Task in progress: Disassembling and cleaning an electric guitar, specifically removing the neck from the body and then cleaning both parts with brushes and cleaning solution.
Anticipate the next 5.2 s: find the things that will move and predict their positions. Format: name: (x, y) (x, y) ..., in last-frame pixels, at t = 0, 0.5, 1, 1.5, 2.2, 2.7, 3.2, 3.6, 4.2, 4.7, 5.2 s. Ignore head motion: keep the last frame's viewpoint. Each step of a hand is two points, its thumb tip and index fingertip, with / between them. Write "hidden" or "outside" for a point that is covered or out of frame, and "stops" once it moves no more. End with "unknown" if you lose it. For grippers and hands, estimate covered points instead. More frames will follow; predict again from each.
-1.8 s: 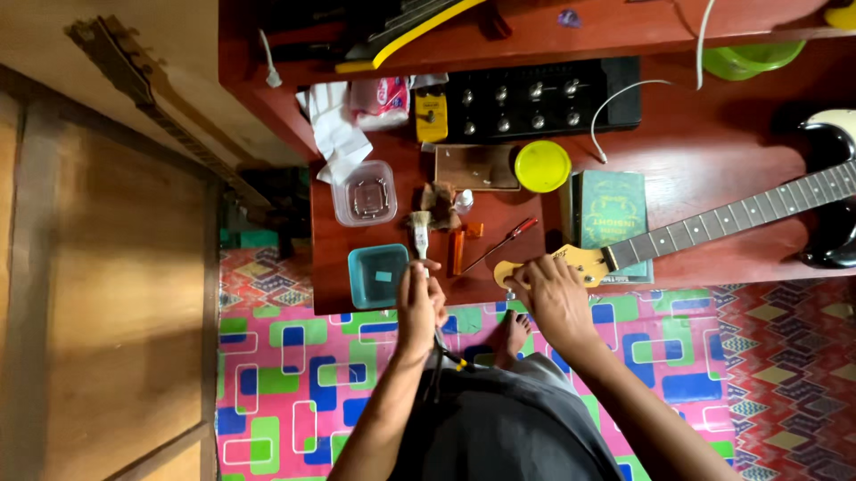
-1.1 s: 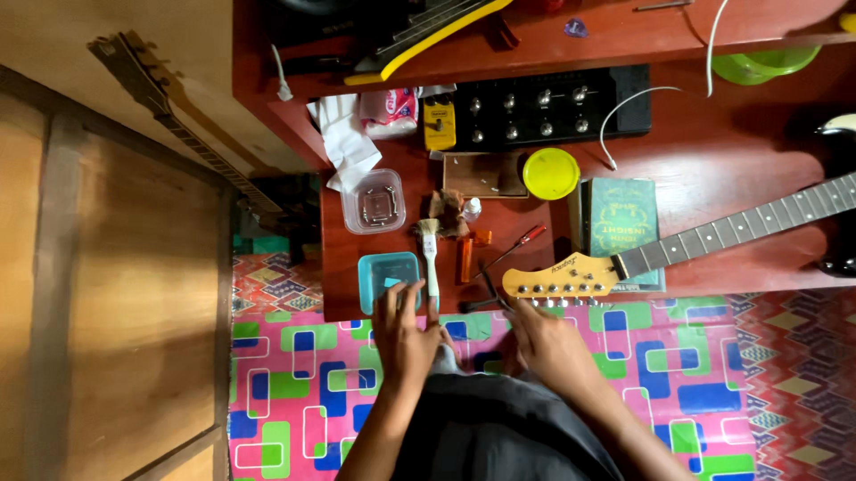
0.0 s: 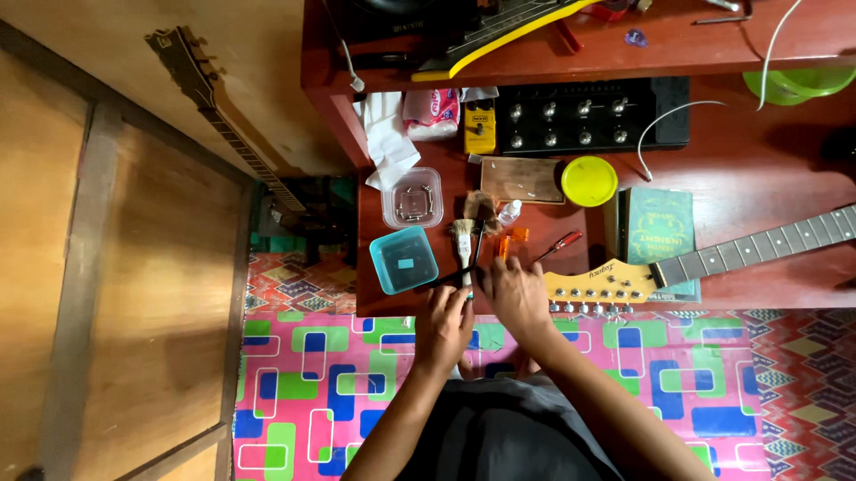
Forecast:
orange string winder: (507, 244) (515, 254) (605, 349) (631, 330) (658, 342) (650, 335) (624, 335) (627, 335) (618, 337) (612, 335) (636, 337)
left hand: (469, 301)/(470, 290) (489, 303)/(477, 288) (602, 337)/(609, 335) (628, 329)/(629, 324) (650, 346)/(642, 344) (644, 344)/(634, 345) (615, 342)/(604, 346) (618, 332)/(606, 330) (618, 326)/(590, 335) (596, 349)/(589, 345) (635, 348)/(625, 343)
right hand: (479, 274)/(489, 272) (508, 277)/(522, 268) (639, 346)/(640, 314) (695, 287)/(677, 255) (701, 297)/(687, 266) (701, 296)/(682, 272) (669, 319)/(644, 284) (662, 319)/(638, 280) (660, 314)/(637, 276) stops

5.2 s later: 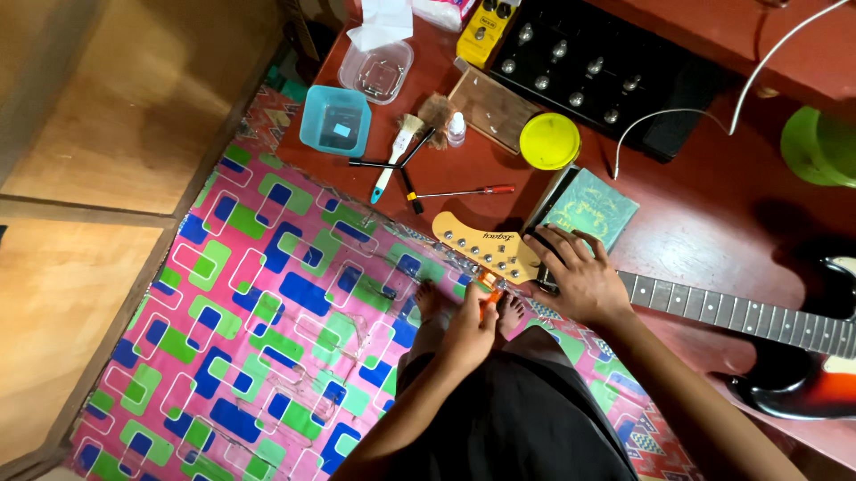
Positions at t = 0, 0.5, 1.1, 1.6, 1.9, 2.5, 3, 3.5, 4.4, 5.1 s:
orange string winder: (491, 290) (476, 281) (459, 272) (463, 268) (460, 268) (460, 271) (449, 263) stops
left hand: (494, 306)/(489, 299) (486, 280)/(479, 288) (470, 269)/(456, 269) (456, 279)/(451, 275) (456, 280)/(454, 280) (468, 270)/(467, 280) (459, 263)/(444, 262) (452, 281)/(444, 272) (452, 268)/(449, 269) (444, 276)/(441, 270)
right hand: (527, 287)/(526, 237) (528, 286)/(528, 236) (528, 284)/(526, 235) (530, 285)/(530, 236) (530, 284)/(529, 236) (527, 286)/(525, 236) (529, 289)/(526, 239) (527, 294)/(528, 240) (532, 294)/(539, 251) (531, 297)/(534, 247)

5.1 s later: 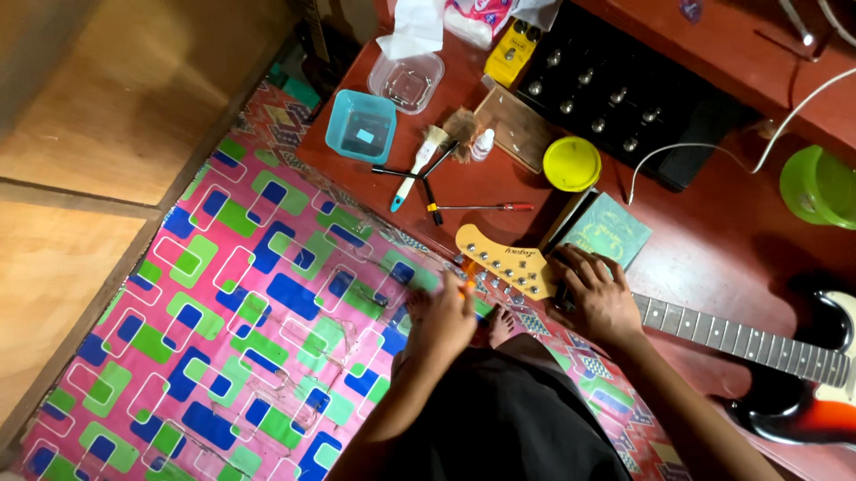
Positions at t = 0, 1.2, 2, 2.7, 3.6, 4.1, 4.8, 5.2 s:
orange string winder: (469, 279) (450, 276) (444, 256) (457, 268) (456, 283) (426, 248) (472, 197) (473, 205)
left hand: (468, 290)/(463, 284) (459, 277)/(448, 275) (438, 262)/(432, 255) (455, 273)/(459, 273) (456, 252)/(466, 285) (429, 235)/(425, 238) (497, 197)/(492, 186) (687, 356)/(697, 312)
right hand: (548, 315)/(556, 266) (552, 317)/(559, 270) (549, 313)/(561, 271) (548, 302)/(554, 262) (549, 301)/(554, 261) (546, 305)/(563, 255) (663, 366)/(678, 342) (725, 429)/(739, 394)

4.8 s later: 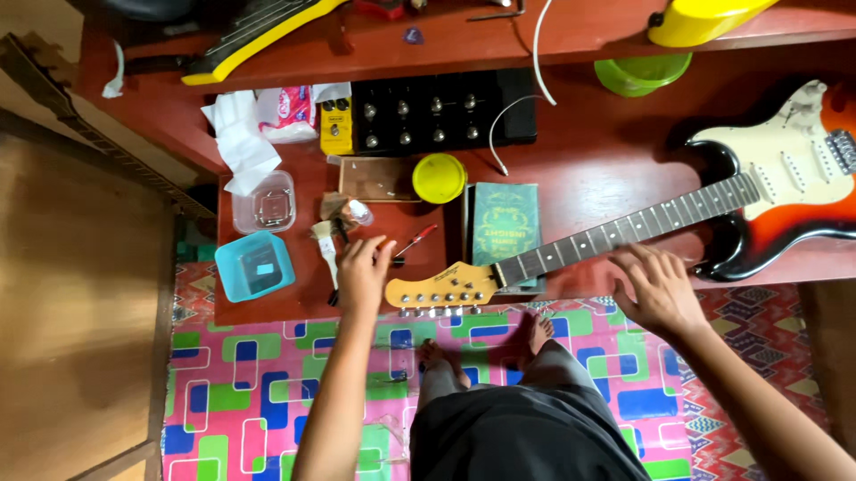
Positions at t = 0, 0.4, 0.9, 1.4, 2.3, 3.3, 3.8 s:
sunburst electric guitar: (712, 200) (702, 205) (728, 212) (760, 216) (672, 218) (665, 213) (665, 213)
left hand: (395, 243)/(386, 237) (617, 265)/(596, 227) (632, 267)/(637, 229) (680, 260)/(644, 244) (590, 260)/(569, 231) (592, 252)/(571, 220) (729, 209)/(723, 189)
right hand: (617, 280)/(610, 255) (707, 291)/(693, 257) (775, 273)/(760, 268) (832, 225)/(846, 200) (659, 169)/(641, 144) (700, 172)/(700, 129) (753, 217)/(737, 210)

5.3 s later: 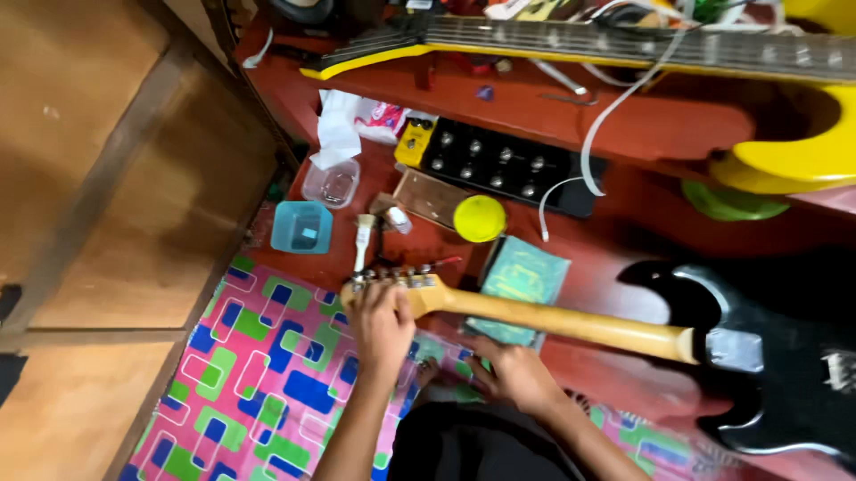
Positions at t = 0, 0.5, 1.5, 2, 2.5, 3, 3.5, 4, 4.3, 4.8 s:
sunburst electric guitar: (695, 345) (695, 345) (707, 355) (790, 397) (755, 372) (709, 355) (713, 350) (696, 347) stops
small clear bottle with white cap: (397, 219) (397, 219) (397, 219) (397, 219) (397, 219) (397, 219) (397, 219) (397, 219) (397, 219) (443, 227)
left hand: (398, 295)/(403, 294) (512, 349)/(511, 347) (629, 360)/(621, 320) (632, 355)/(626, 366) (603, 353)/(640, 330) (627, 356)/(622, 313) (636, 350)/(634, 309) (403, 260)/(396, 246) (348, 240)/(354, 236) (360, 260)/(365, 249)
right hand: (469, 364)/(458, 339) (550, 363)/(551, 341) (721, 309)/(733, 268) outside (807, 473)/(776, 435) (736, 434)/(713, 408) (702, 446)/(719, 406) (486, 321)/(488, 316) (377, 230)/(400, 187) (427, 213)/(430, 223)

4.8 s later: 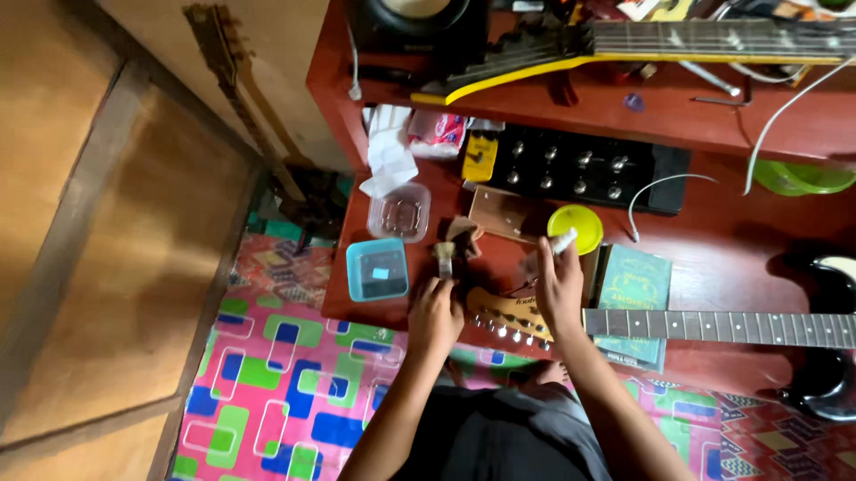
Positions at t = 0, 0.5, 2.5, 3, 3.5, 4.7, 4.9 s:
white-handled paintbrush: (444, 271) (444, 264) outside outside outside outside outside
small clear bottle with white cap: (551, 251) (569, 315) (550, 257) stops
left hand: (453, 300)/(455, 286) (447, 273)/(436, 245) unknown
right hand: (545, 241)/(542, 250) (573, 310)/(575, 285) outside outside outside outside outside

